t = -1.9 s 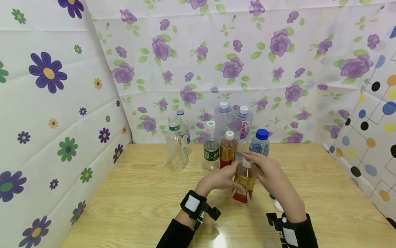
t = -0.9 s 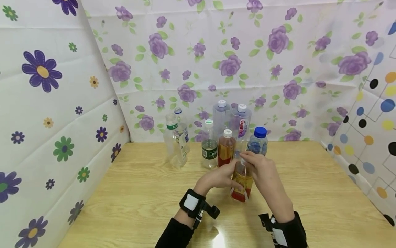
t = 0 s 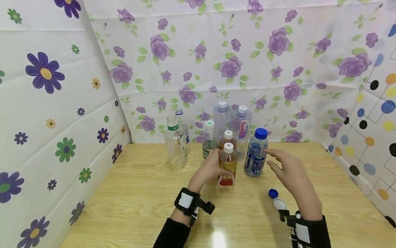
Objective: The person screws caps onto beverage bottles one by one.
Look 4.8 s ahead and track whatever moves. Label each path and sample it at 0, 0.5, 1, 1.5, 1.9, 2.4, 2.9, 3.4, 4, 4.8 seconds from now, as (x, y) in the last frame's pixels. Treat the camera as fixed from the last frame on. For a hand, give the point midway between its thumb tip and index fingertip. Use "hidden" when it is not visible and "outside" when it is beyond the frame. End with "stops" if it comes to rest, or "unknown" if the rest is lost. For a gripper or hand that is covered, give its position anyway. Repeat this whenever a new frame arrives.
large clear bottle with green and white label: (176, 143) (176, 143) (176, 143) (176, 143) (176, 143) (176, 142) (176, 142) (176, 141) (178, 135) (192, 130)
left hand: (225, 161) (224, 158) (222, 158) (181, 132) (169, 137) (172, 138) (174, 138) (174, 138) (176, 134) (190, 129)
right hand: (261, 156) (263, 156) (263, 158) (263, 159) (263, 162) (264, 164) (264, 165) stops

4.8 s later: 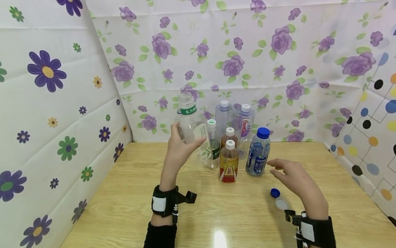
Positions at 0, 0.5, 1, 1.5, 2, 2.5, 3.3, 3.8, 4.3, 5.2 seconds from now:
large clear bottle with green and white label: (194, 130) (206, 133) (217, 141) (241, 156) (254, 169) (248, 169) (245, 170) stops
wide white bottle cap: (281, 204) (281, 204) (281, 204) (281, 204) (281, 204) (282, 204) (284, 190) (285, 181) (287, 164) (252, 143)
left hand: (192, 129) (199, 132) (212, 137) (235, 151) (248, 164) (243, 165) stops
right hand: (265, 167) (265, 167) (264, 168) (265, 168) (268, 170) (275, 191) unknown

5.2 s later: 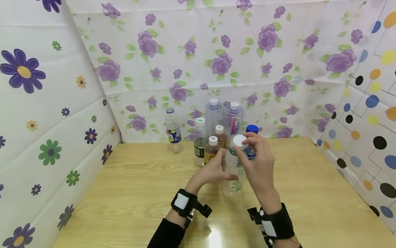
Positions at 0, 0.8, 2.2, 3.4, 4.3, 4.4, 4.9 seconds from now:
right hand: (237, 145) (233, 142) stops

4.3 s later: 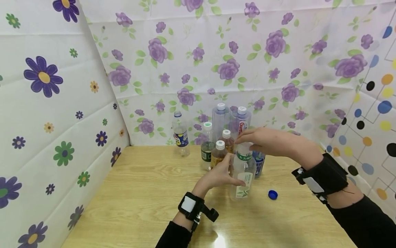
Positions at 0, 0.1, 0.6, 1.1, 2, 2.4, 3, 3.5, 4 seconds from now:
large clear bottle with green and white label: (243, 171) (243, 171) (243, 171) (243, 171) (245, 166) (246, 163) stops
wide white bottle cap: (244, 146) (244, 146) (244, 146) (244, 147) (247, 141) (248, 139) stops
left hand: (238, 167) (238, 167) (238, 167) (239, 168) (240, 161) (237, 157) (236, 156) (237, 156) (231, 145)
right hand: (239, 146) (238, 146) (238, 146) (238, 147) (257, 148) (264, 159) (265, 167) (270, 168) (269, 169)

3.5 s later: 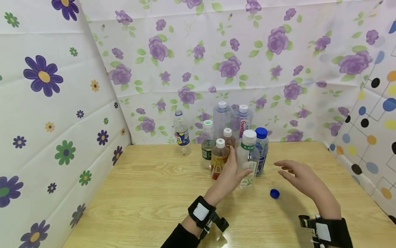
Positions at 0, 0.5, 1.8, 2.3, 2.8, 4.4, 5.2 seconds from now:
clear bottle with blue and yellow label: (181, 132) (181, 132) (182, 133) (181, 132) (180, 132) (189, 143) (215, 158)
left hand: (238, 154) (233, 144) (179, 130) (181, 132) (180, 131) (191, 144) (216, 158)

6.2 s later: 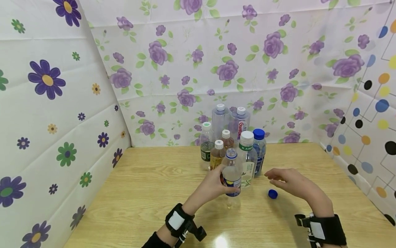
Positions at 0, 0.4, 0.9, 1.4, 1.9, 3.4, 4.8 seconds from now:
small blue bottle cap: (273, 194) (273, 194) (272, 193) (272, 194) (272, 192) (269, 167) (245, 153)
right hand: (263, 178) (265, 185) (265, 190) (266, 194) (266, 192) (261, 167) (239, 157)

